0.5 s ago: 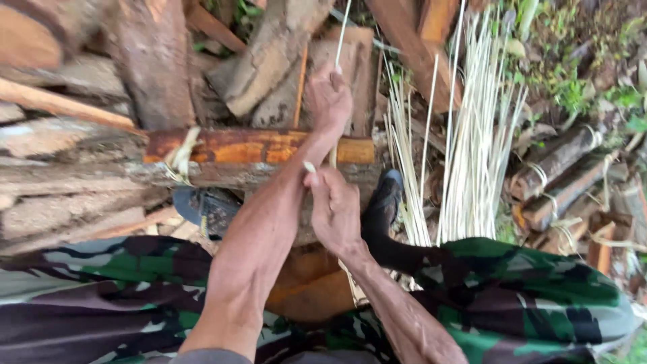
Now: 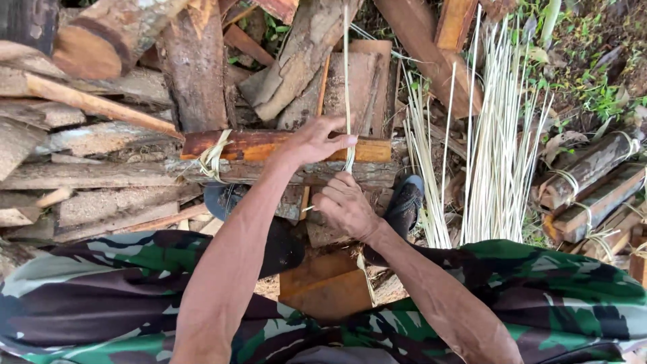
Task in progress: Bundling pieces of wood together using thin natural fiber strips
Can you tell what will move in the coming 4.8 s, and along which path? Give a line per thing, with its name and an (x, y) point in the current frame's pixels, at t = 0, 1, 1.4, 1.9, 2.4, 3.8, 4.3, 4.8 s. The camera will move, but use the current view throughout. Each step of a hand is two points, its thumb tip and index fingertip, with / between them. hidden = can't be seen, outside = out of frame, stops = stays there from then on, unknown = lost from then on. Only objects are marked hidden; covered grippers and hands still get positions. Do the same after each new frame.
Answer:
thin pale fiber strip: (350, 157) (360, 141) (362, 136) (367, 141) (366, 135) (367, 132) (366, 141) (354, 130)
left hand: (358, 141)/(351, 117) (362, 138)/(358, 130) (358, 139)/(356, 145) (364, 141)/(367, 134) (365, 139)/(367, 134) (365, 142)/(368, 135) (362, 139)/(366, 137) (335, 123)/(339, 104)
right hand: (311, 203)/(318, 201) (360, 238)/(359, 243) (403, 127)/(384, 110) (432, 157)/(436, 160) (427, 109)/(428, 105) (397, 101)/(399, 96) (432, 163)/(436, 165) (360, 107)/(349, 108)

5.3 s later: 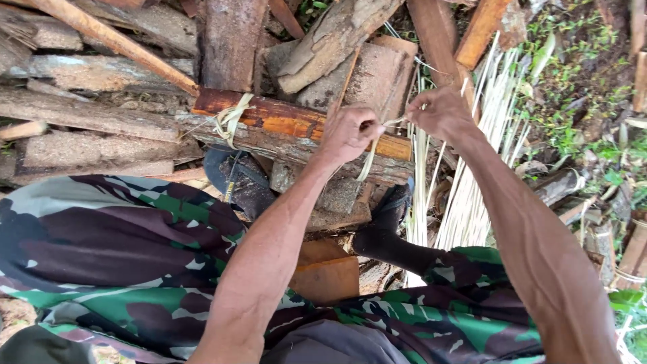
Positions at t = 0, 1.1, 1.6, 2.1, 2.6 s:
left hand: (382, 130)/(375, 129) (378, 131)/(383, 130) (379, 133)/(380, 134) (380, 132)/(381, 131) (364, 146)/(377, 126)
right hand: (416, 120)/(410, 114) (401, 165)/(392, 154) (416, 124)/(411, 119) (408, 141)/(412, 137) (388, 152)/(405, 158)

